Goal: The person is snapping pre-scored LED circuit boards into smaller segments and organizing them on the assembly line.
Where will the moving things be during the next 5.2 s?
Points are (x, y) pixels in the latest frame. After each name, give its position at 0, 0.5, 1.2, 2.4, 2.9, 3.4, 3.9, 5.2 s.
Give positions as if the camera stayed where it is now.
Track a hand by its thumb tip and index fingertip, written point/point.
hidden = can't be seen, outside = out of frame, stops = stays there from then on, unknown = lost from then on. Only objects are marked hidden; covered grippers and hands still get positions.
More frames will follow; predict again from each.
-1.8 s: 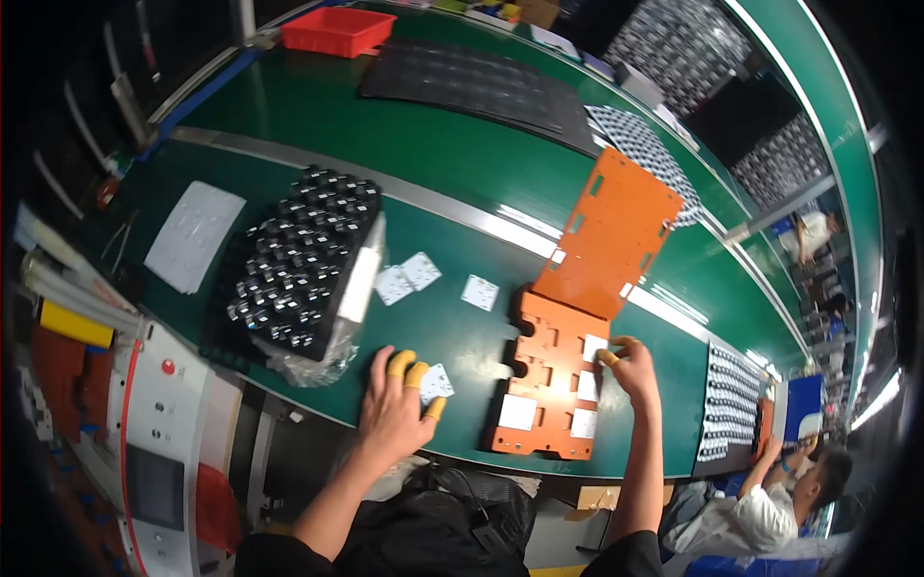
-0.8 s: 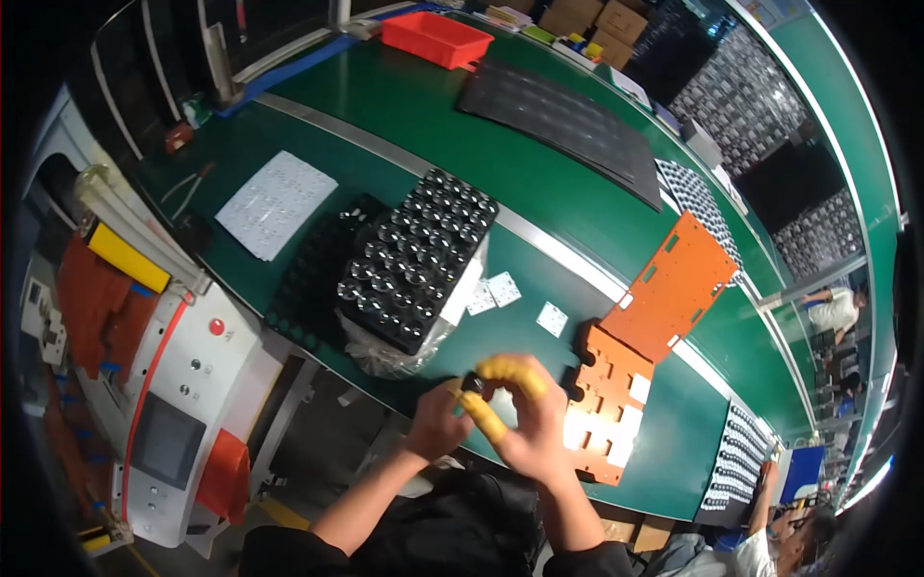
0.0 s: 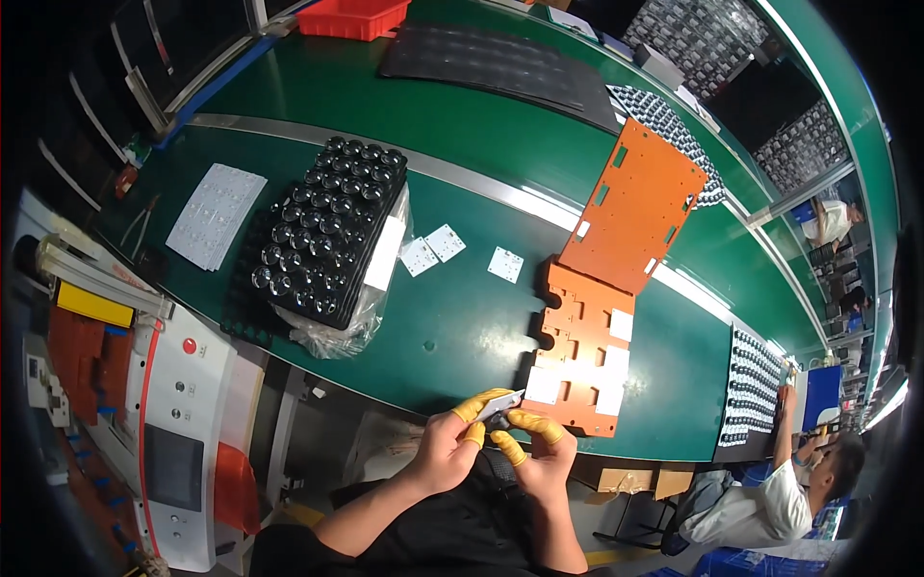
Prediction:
small white square LED board: (501, 404) (508, 412) (522, 415) (555, 333) (553, 344) stops
small white square LED board: (505, 264) (505, 264) (505, 264) (505, 264) (458, 351) (461, 345) (443, 363) (518, 420)
small round black lens: hidden hidden hidden hidden hidden hidden (475, 409) (515, 431)
left hand: (479, 425)/(497, 392) (500, 434)/(507, 401) (505, 435)/(511, 407) (528, 340)/(515, 341) (460, 375)/(454, 354) (469, 380)/(448, 343) (437, 373)/(441, 351) (511, 442)/(516, 411)
right hand: (495, 437)/(509, 416) (512, 430)/(511, 419) (512, 441)/(513, 424) (541, 379)/(551, 353) (450, 348)/(458, 318) (330, 267)/(337, 236) (468, 422)/(478, 396) (513, 443)/(532, 431)

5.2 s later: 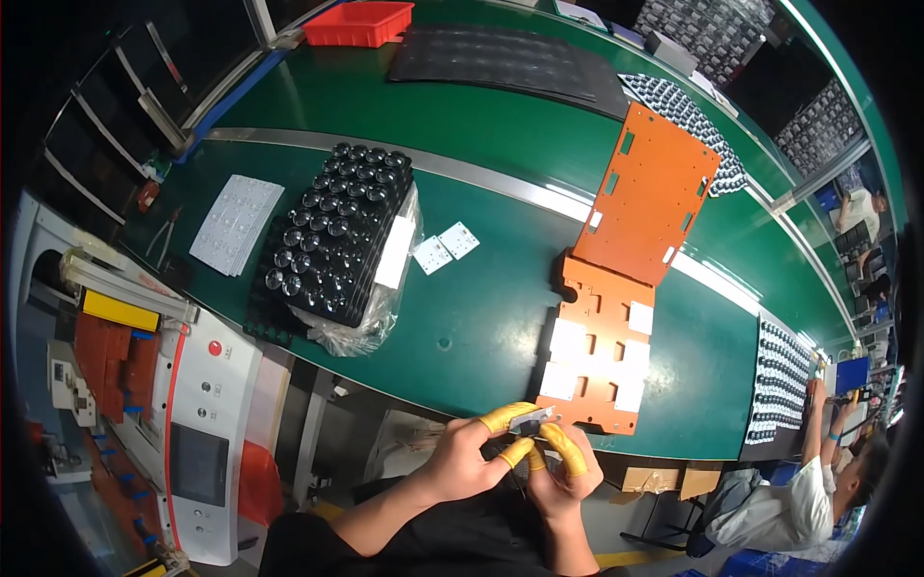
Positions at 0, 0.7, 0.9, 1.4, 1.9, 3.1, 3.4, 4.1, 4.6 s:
orange hinged fixture: (614, 277) (614, 277) (614, 277) (614, 277) (614, 277) (613, 275) (622, 298) (586, 346) (590, 348)
small white square LED board: (531, 417) (531, 415) (542, 416) (571, 298) (568, 296) (573, 296) (573, 296) hidden hidden
left hand: (523, 439)/(529, 408) (526, 446)/(529, 412) (525, 436)/(527, 407) (553, 307)/(551, 321) (549, 298)/(543, 309) (511, 352)/(516, 344) (497, 362)/(510, 352) (493, 360)/(506, 345) (489, 352)/(501, 336)
right hand: (527, 440)/(545, 428) (529, 437)/(532, 426) (535, 428)/(537, 424) (553, 361)/(566, 329) (553, 338)/(567, 313) (699, 218)/(687, 218) (740, 268)/(707, 253) (640, 392)/(641, 382) (618, 358)/(611, 368)

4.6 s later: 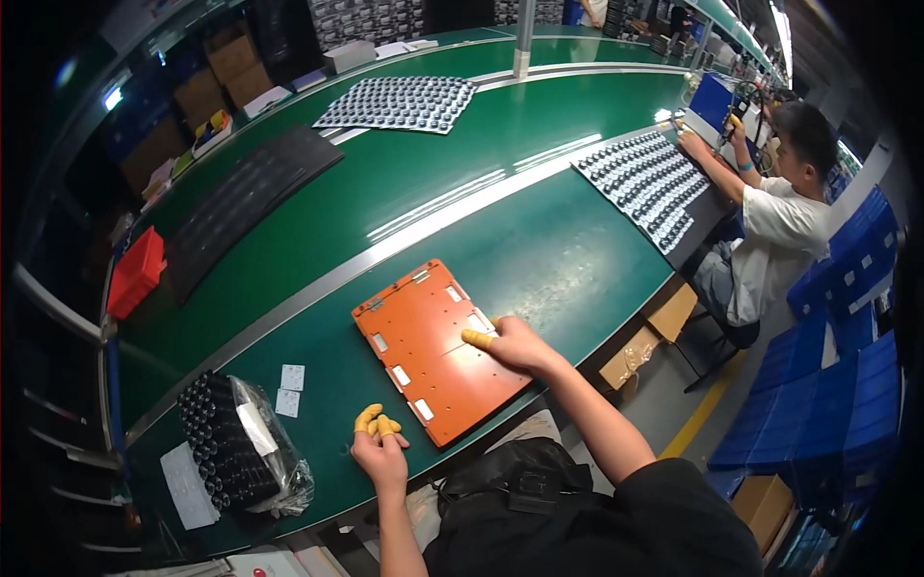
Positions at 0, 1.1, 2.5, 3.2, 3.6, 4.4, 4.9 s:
orange hinged fixture: (440, 351) (450, 356) (668, 337) (651, 333) stops
empty black perforated tray: hidden hidden hidden hidden (229, 500) (229, 500) (222, 482)
left hand: (383, 423)/(379, 406) (390, 422)/(389, 408) (408, 420)/(405, 406) (410, 415)/(403, 402) (413, 467)/(408, 455) (279, 517)/(236, 521) (272, 498)/(225, 498)
right hand: (465, 336)/(481, 340) (487, 349)/(492, 356) (673, 346)/(676, 360) (625, 365)/(626, 368) (521, 365)/(536, 376) (443, 356)/(447, 355) (442, 354)/(448, 355)

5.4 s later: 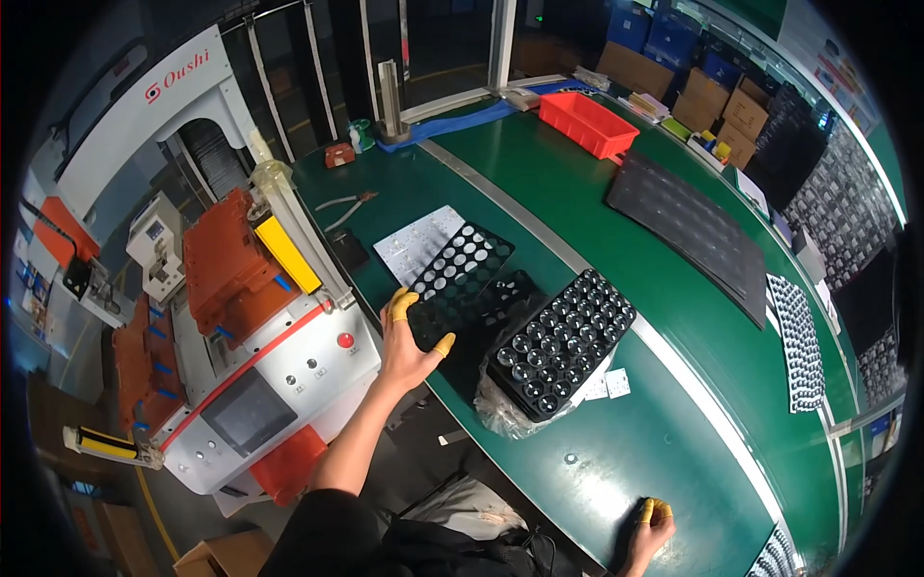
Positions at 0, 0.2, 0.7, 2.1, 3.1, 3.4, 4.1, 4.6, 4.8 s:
empty black perforated tray: (455, 281) (440, 285) (433, 290) (487, 311) (489, 309) (485, 305) (481, 302) hidden hidden
small round black lens: hidden hidden hidden (644, 422) (578, 373) (574, 370) hidden hidden hidden
left hand: (445, 337)/(415, 295) (436, 345)/(403, 306) (462, 350)/(408, 325) (483, 364)/(457, 314) (468, 353)/(451, 311) (468, 348)/(448, 310) (449, 348)/(442, 309) (390, 268)/(387, 281) (372, 241)/(375, 249)
right hand: (649, 500)/(647, 504) (653, 501)/(651, 503) (586, 313)/(587, 295) (641, 428)/(651, 412) (567, 381)/(584, 374) (567, 382)/(583, 365) (646, 517)/(649, 514) (641, 512)/(645, 509) (637, 512)/(642, 509)

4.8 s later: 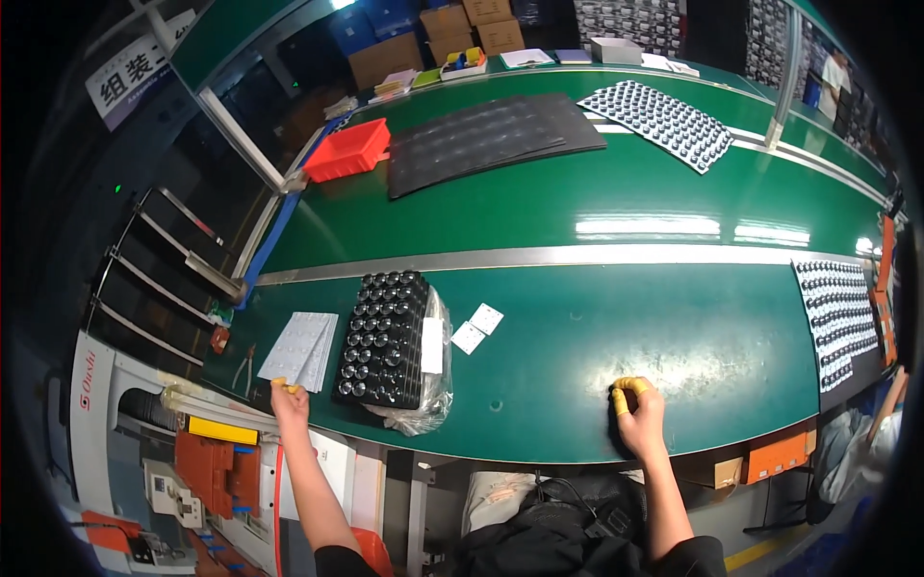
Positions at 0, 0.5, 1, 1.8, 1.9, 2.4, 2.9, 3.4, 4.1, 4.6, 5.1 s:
white scored LED board panel: (293, 348) (238, 346) (593, 422) (555, 457) (551, 449) (546, 416) (522, 432) (523, 395) (541, 392) (522, 387) (522, 387)
white LED board strip: hidden hidden hidden hidden hidden hidden hidden hidden (489, 398) (503, 420) (573, 490)
left hand: (277, 376)/(284, 379) (253, 419)/(261, 394) (512, 476)/(544, 457) (502, 447)/(535, 437) (501, 451)/(533, 441) (524, 436)/(521, 427) (505, 457)/(510, 433) (503, 418)/(493, 400) (495, 408)/(489, 398) (507, 457)/(502, 417) (508, 513)/(519, 500)
right hand: (619, 391)/(621, 385) (597, 411)/(592, 404) (631, 416)/(615, 420) (606, 439)/(574, 440) (593, 458)/(572, 443) (570, 441)/(586, 431) (557, 448)/(552, 436) (558, 414)/(567, 413) (564, 408)/(583, 414) (592, 407)/(612, 410) (615, 441)/(602, 452)

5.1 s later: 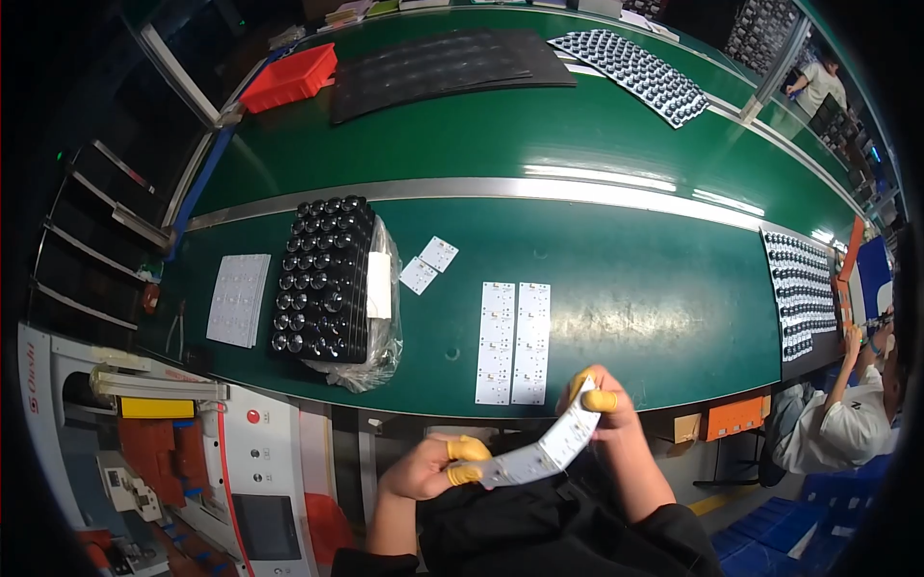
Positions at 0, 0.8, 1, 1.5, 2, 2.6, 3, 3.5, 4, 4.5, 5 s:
white scored LED board panel: (495, 343) (495, 343) (495, 343) (495, 343) (495, 343) (495, 343) (495, 343) (495, 343) (483, 349) (484, 389) (516, 469)
white LED board strip: (546, 452) (456, 413) (431, 382) (432, 356) (438, 367) (432, 370) (434, 387) (438, 388) (429, 360) stops
left hand: (476, 479)/(485, 465) (425, 463)/(424, 452) (425, 411)/(421, 406) (435, 386)/(424, 367) (438, 388)/(425, 372) (452, 408)/(424, 386) (431, 422)/(435, 404) (442, 430)/(436, 406) (462, 409)/(435, 375) (474, 440)/(482, 441) (430, 477)/(436, 462)
right hand: (590, 396)/(574, 408) (496, 394)/(513, 391) (471, 356)/(487, 353) (454, 303)/(459, 286) (450, 339)/(445, 324) (442, 337)/(433, 311) (440, 340)/(430, 314) (493, 315)/(493, 283) (495, 313)/(495, 274) (491, 343)/(497, 311) (552, 422)/(532, 416)

